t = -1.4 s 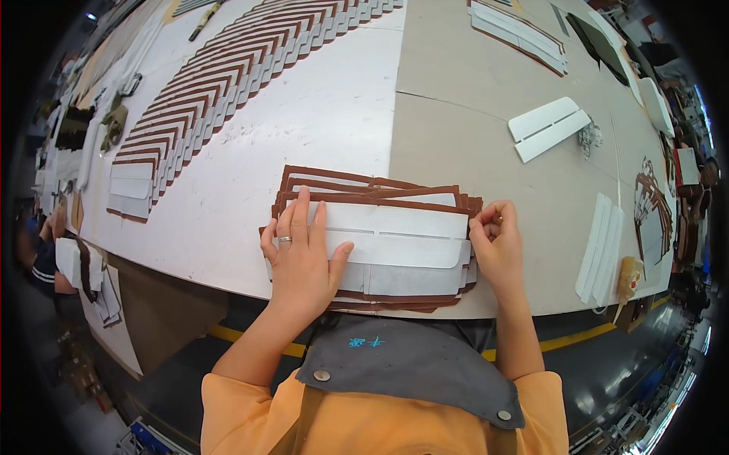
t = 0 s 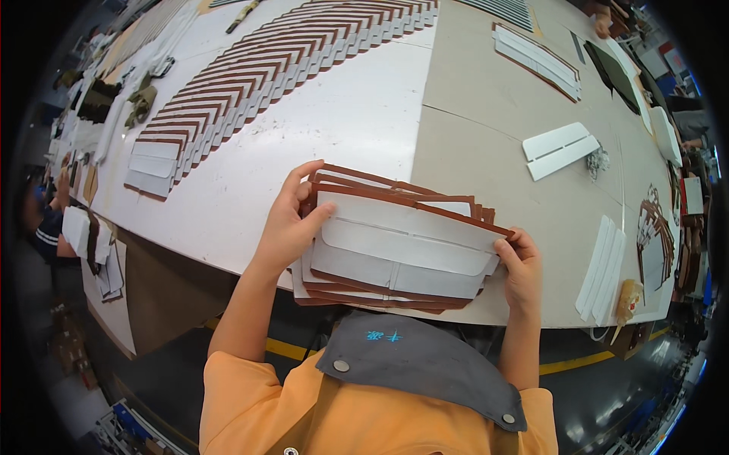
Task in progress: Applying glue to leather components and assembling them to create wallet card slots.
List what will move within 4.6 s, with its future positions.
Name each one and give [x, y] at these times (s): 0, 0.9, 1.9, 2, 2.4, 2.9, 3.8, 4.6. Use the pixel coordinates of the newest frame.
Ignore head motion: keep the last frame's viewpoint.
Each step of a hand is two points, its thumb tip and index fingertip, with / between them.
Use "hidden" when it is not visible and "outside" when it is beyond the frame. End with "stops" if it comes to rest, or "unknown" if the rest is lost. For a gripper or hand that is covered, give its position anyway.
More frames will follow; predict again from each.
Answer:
brown-edged leather wallet panel: [404, 246] [399, 246] [490, 153] [506, 120] [520, 73] [520, 75] [523, 70] [530, 65]
left hand: [331, 206]/[324, 165] [421, 269]/[418, 217] [412, 114]/[406, 78] [439, 83]/[433, 54] [481, 37]/[474, 17] [478, 39]/[477, 31] [477, 37]/[474, 36] [445, 101]/[449, 96]
right hand: [497, 241]/[501, 243] [494, 230]/[486, 241] [572, 168]/[564, 169] [581, 137]/[574, 138] [566, 83]/[566, 88] [561, 87]/[565, 93] [575, 88]/[579, 94] [589, 231]/[590, 233]

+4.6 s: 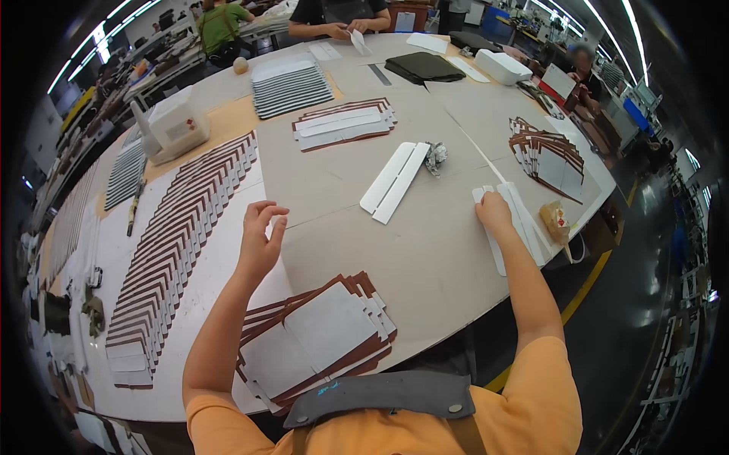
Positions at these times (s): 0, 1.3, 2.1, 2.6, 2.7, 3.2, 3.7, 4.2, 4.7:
white slotted strip: [492, 227] [307, 257] [311, 340] [314, 339] [315, 339] [315, 340] [312, 341] [309, 339] [305, 336]
left hand: [282, 220]/[283, 213] [278, 312]/[270, 293] [276, 386]/[266, 369] [278, 385]/[269, 364] [278, 386]/[270, 365] [278, 384]/[267, 361] [273, 386]/[266, 361] [272, 381]/[264, 360] [264, 368]/[257, 355]
right hand: [479, 205]/[482, 205] [370, 222]/[362, 220] [379, 317]/[369, 303] [383, 316]/[367, 305] [384, 317]/[368, 306] [385, 316]/[371, 305] [379, 319]/[364, 306] [375, 315]/[359, 301] [350, 281]/[343, 277]

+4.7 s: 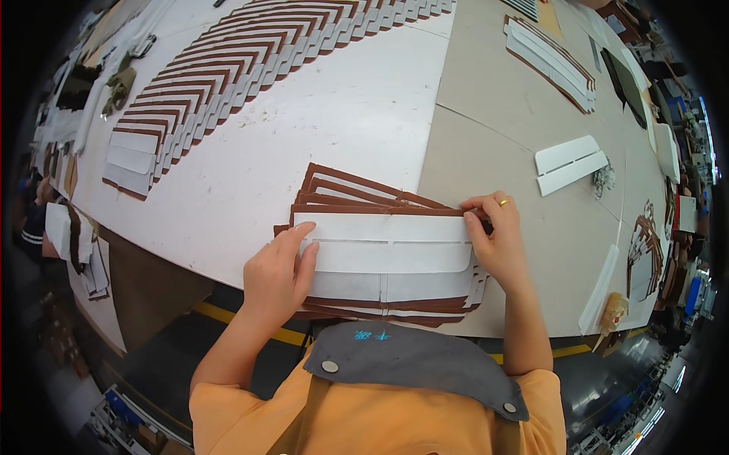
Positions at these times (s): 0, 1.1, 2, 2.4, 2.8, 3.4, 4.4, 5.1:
brown-edged leather wallet panel: [385, 257] [385, 257] [403, 258] [405, 254] [408, 256] [528, 107] [528, 68] [527, 67]
white slotted strip: [388, 242] [409, 245] [405, 244] [408, 242] [412, 243] [532, 96] [532, 61] [531, 59]
left hand: [311, 247]/[312, 227] [397, 274]/[413, 229] [326, 224]/[325, 180] [324, 219]/[323, 174] [323, 219]/[320, 173] [463, 44]/[464, 15] [486, 24]/[478, 4] [488, 26]/[483, 10]
right hand: [471, 217]/[467, 207] [435, 269]/[437, 230] [489, 248]/[490, 231] [494, 248]/[497, 245] [503, 246]/[502, 236] [589, 128]/[583, 128] [571, 84]/[579, 87] [569, 84]/[572, 84]

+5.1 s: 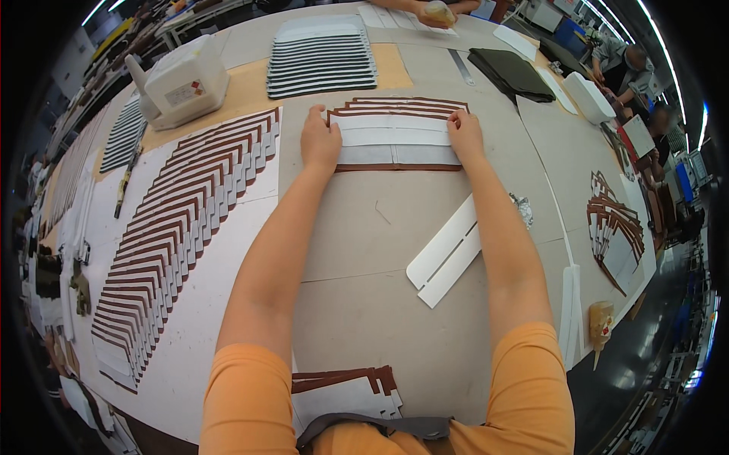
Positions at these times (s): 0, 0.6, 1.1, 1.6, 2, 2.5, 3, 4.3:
white slotted strip: [571, 313] [571, 313] [570, 268] outside [286, 440] [282, 410] [312, 406] [311, 402]
left hand: [335, 124]/[325, 109] [273, 185]/[275, 175] [253, 305]/[254, 293] [306, 405]/[296, 370] [249, 399]/[244, 369] [245, 405]/[205, 377] [267, 425]/[259, 411] [257, 423]/[259, 404]
right hand: [449, 124]/[453, 121] [559, 236]/[562, 235] [565, 261]/[566, 261] [452, 395]/[464, 379] [370, 412]/[371, 399] [399, 399]/[407, 372] [403, 400]/[395, 384] [395, 399]/[383, 381]

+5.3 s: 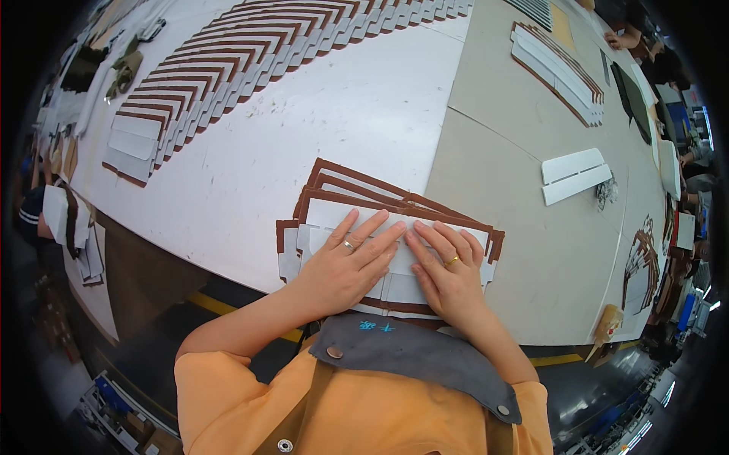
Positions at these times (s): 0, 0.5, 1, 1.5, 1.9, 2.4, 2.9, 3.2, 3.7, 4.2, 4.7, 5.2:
brown-edged leather wallet panel: [393, 255] [393, 255] [393, 255] [396, 257] [431, 260] [437, 252] [523, 145] [542, 76] [539, 79] [540, 78] [563, 85] [563, 85]
white slotted strip: [400, 238] [400, 238] [400, 238] [400, 243] [436, 248] [444, 243] [529, 134] [548, 69] [544, 71] [545, 71] [562, 76] [562, 76]
stack of white slotted strips: [575, 175] [575, 175] [575, 175] [575, 175] [575, 175] [575, 175] [575, 175] [575, 175] [575, 175] [575, 175] [588, 182] [588, 180]
crumpled grey-white rag: [606, 192] [606, 192] [606, 192] [606, 192] [606, 192] [606, 192] [606, 192] [606, 192] [606, 192] [606, 192] [606, 192] [615, 175]
left hand: [377, 268]/[390, 251] [370, 274]/[364, 260] [356, 280]/[359, 226] [333, 249]/[336, 208] [358, 203]/[355, 154] [372, 196]/[369, 147] [440, 81]/[445, 38] [494, 29]/[490, 4] [495, 33]/[490, 10] [492, 34]/[493, 17] [542, 168]/[544, 137] [551, 151]/[543, 141]
right hand: [418, 267]/[412, 236] [410, 277]/[396, 243] [448, 259]/[446, 221] [490, 235]/[492, 231] [518, 262]/[520, 260] [523, 261]/[525, 258] [579, 175]/[583, 163] [583, 102]/[589, 101] [575, 103]/[586, 101] [576, 102]/[580, 101] [599, 184]/[596, 183] [596, 185]/[603, 180]

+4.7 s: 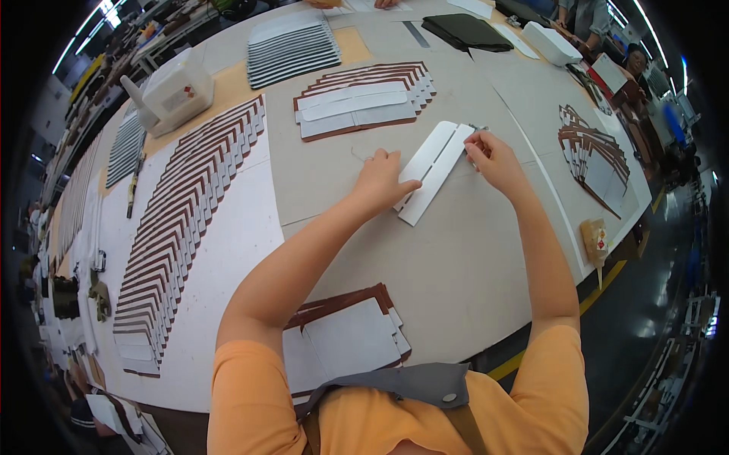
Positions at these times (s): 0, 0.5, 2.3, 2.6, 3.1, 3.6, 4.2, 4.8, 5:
stack of white slotted strips: [433, 171] [407, 162] [446, 246] [424, 270] [360, 243] [422, 246] [435, 268] [410, 280] [319, 269]
crumpled grey-white rag: [478, 134] [490, 113] [506, 123] stops
left hand: [410, 185]/[395, 157] [392, 173]/[384, 169] [432, 291]/[410, 254] [418, 286]/[409, 256] [362, 262]/[346, 236] [436, 287]/[422, 265] [440, 312]/[425, 291] [415, 311]/[405, 287] [320, 281]/[306, 260]
right hand: [469, 146]/[468, 146] [483, 140]/[487, 128] [447, 295]/[463, 297] [449, 303]/[456, 300] [556, 238]/[560, 229] [444, 300]/[448, 287] [443, 312]/[443, 309] [463, 295]/[458, 296] [569, 255]/[561, 257]

